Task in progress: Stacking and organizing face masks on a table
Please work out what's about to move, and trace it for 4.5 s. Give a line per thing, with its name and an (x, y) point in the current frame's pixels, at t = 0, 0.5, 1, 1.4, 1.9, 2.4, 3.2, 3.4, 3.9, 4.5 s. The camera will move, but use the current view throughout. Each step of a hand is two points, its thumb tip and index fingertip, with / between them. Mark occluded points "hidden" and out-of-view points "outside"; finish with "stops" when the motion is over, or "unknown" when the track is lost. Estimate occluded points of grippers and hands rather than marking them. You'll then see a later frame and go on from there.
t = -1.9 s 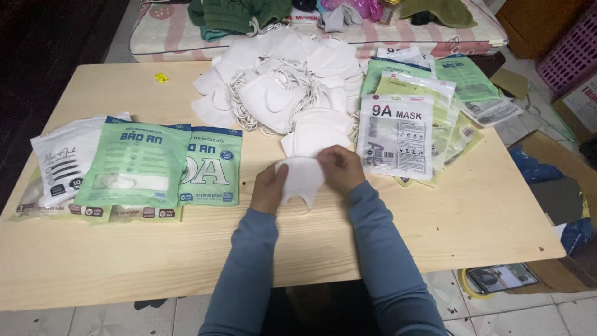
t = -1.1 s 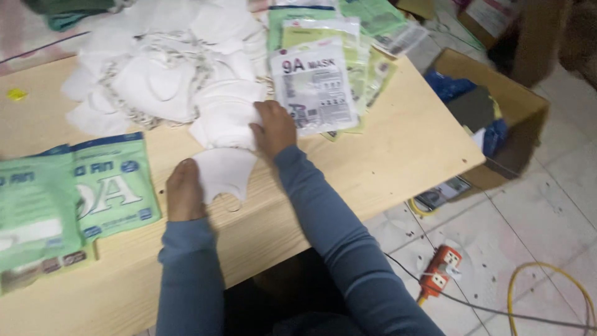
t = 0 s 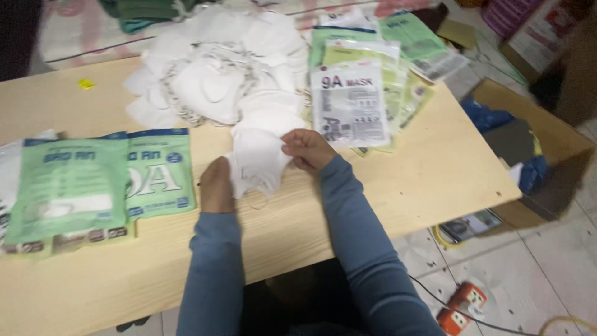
stack of white face masks: (255, 174) (256, 171) (263, 172) (261, 170) (259, 168) (269, 171) (262, 168) (261, 169) (264, 170) (270, 168)
white face mask: hidden (271, 121) (271, 121) (283, 117) (260, 165) hidden hidden hidden hidden hidden
white face mask: hidden hidden hidden hidden (271, 116) (274, 117) (263, 164) hidden hidden hidden
white face mask: hidden hidden hidden hidden hidden hidden (271, 115) (271, 115) (269, 118) (270, 164)
left hand: (224, 160)/(227, 158) (225, 154)/(233, 151) (238, 158)/(240, 155) (237, 157)/(238, 155) (230, 154)/(234, 152) (246, 154)/(248, 153) (223, 151)/(231, 150) (240, 154)/(237, 152) (243, 158)/(245, 153) (248, 157)/(244, 147)
right hand: (284, 149)/(284, 142) (277, 157)/(279, 149) (286, 138)/(301, 107) (310, 113)/(314, 109) (279, 148)/(281, 144) (282, 136)/(295, 109) (279, 148)/(279, 144) (278, 136)/(281, 131) (284, 105)/(289, 103) (281, 151)/(286, 147)

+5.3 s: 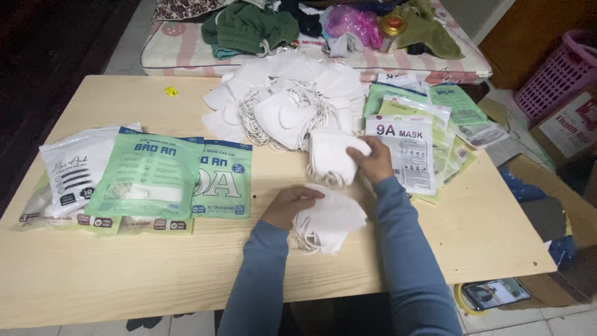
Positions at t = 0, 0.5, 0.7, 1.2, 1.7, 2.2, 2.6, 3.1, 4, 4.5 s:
stack of white face masks: (328, 218) (279, 183) (302, 186) (315, 197) (296, 193) (304, 196) (306, 199) (312, 197) (315, 205) (301, 204)
small stack of white face masks: (335, 157) (350, 181) (360, 179) stops
white face mask: hidden hidden (357, 162) (317, 193) hidden hidden hidden hidden hidden hidden
white face mask: hidden hidden hidden hidden (335, 176) (347, 166) (325, 190) (314, 191) hidden hidden
white face mask: hidden hidden hidden hidden hidden hidden hidden hidden (330, 172) (334, 184)
left hand: (313, 201)/(319, 192) (280, 180)/(277, 168) (283, 183)/(285, 172) (300, 182)/(302, 178) (279, 176)/(284, 172) (282, 177)/(282, 178) (288, 178)/(293, 180) (294, 178)/(294, 178) (297, 183)/(299, 183) (288, 180)/(288, 182)
right hand: (347, 147)/(357, 139) (358, 164)/(360, 159) (385, 156)/(388, 156) (335, 177)/(336, 175) (341, 179)/(354, 158) (369, 160)/(371, 159) (341, 174)/(344, 171) (334, 175)/(335, 174) (344, 180)/(351, 169) (348, 170)/(352, 168)

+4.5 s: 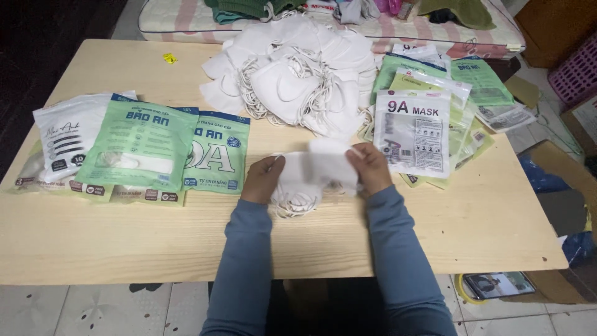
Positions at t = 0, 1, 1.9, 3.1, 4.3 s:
stack of white face masks: (297, 183) (280, 164) (305, 181) (305, 177) (296, 184)
white face mask: hidden (331, 157) (349, 144) hidden hidden
left hand: (283, 157)/(285, 159) (261, 149)/(270, 143) (291, 167)/(287, 143) (279, 155)/(288, 149) (231, 151)/(254, 136)
right hand: (348, 150)/(352, 148) (336, 162)/(353, 141) (378, 141)/(381, 141) (367, 139)/(372, 136) (297, 177)/(314, 152)

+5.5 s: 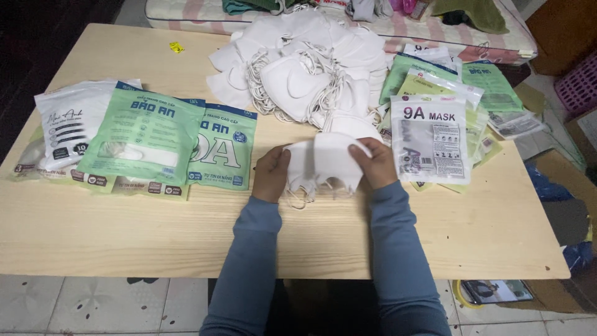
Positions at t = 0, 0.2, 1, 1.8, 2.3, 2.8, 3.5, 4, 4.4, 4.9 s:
stack of white face masks: (302, 168) (314, 172) (310, 176) (305, 176) (311, 175) (315, 176) (311, 176) (313, 175) (310, 179) (310, 178)
white face mask: (339, 159) (321, 169) hidden hidden hidden hidden hidden hidden hidden hidden
white face mask: hidden (351, 133) (351, 133) (342, 146) (314, 171) hidden hidden hidden hidden hidden
white face mask: hidden hidden hidden hidden (349, 133) (349, 133) (350, 137) (317, 171) hidden hidden
left hand: (288, 151)/(294, 145) (290, 149)/(297, 144) (293, 156)/(299, 152) (289, 154)/(292, 150) (289, 153)/(296, 150) (293, 159)/(296, 153) (295, 157)/(297, 151) (296, 150)/(291, 149) (301, 158)/(295, 153) (304, 160)/(291, 156)
right hand: (350, 147)/(354, 143) (332, 154)/(335, 149) (351, 148)/(374, 124) (363, 139)/(367, 138) (327, 159)/(331, 154) (355, 148)/(373, 128) (371, 141)/(376, 142) (339, 157)/(346, 156) (332, 166)/(337, 159) unknown

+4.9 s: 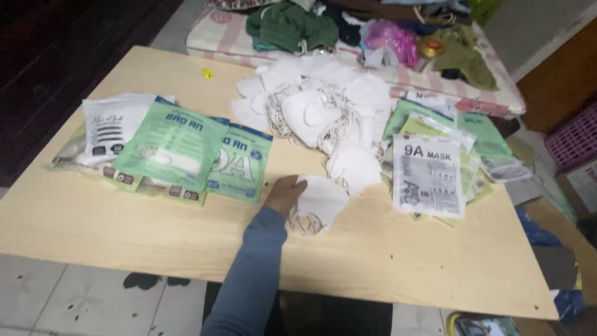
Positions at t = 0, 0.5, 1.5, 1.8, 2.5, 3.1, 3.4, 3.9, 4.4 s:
white face mask: (355, 166) (355, 166) (364, 161) (333, 194) hidden hidden hidden hidden hidden
white face mask: hidden hidden hidden (355, 161) (355, 161) (353, 164) (367, 158) (331, 193) hidden
left hand: (314, 183)/(302, 179) (307, 186)/(304, 181) (311, 184)/(310, 179) (309, 179)/(308, 176) (314, 184)/(314, 176) (310, 186)/(318, 173) (308, 183)/(317, 178) (315, 177)/(315, 179) (310, 184)/(303, 182)

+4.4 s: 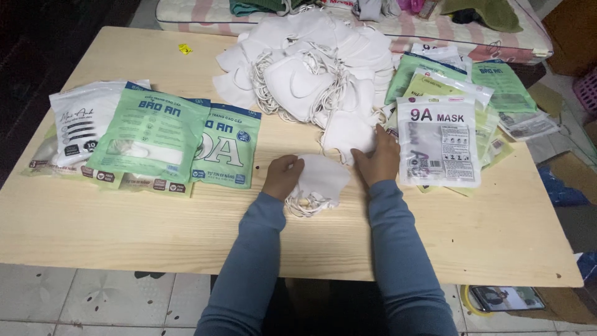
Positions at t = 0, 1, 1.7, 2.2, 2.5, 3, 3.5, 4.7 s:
white face mask: (350, 133) (321, 167) hidden hidden hidden hidden hidden hidden
white face mask: hidden (349, 130) (349, 130) (352, 132) (343, 157) (323, 172) hidden hidden
left hand: (304, 161)/(298, 159) (292, 152)/(297, 145) (297, 155)/(299, 150) (298, 157)/(301, 152) (298, 156)/(300, 151) (301, 153)/(303, 149) (297, 155)/(299, 149) (257, 138)/(264, 134)
right hand: (355, 150)/(378, 124) (343, 159)/(349, 151) (354, 144)/(361, 136) (373, 137)/(377, 136) (367, 145)/(372, 142) (339, 164)/(343, 161) (350, 151)/(375, 124) (335, 154)/(342, 147)

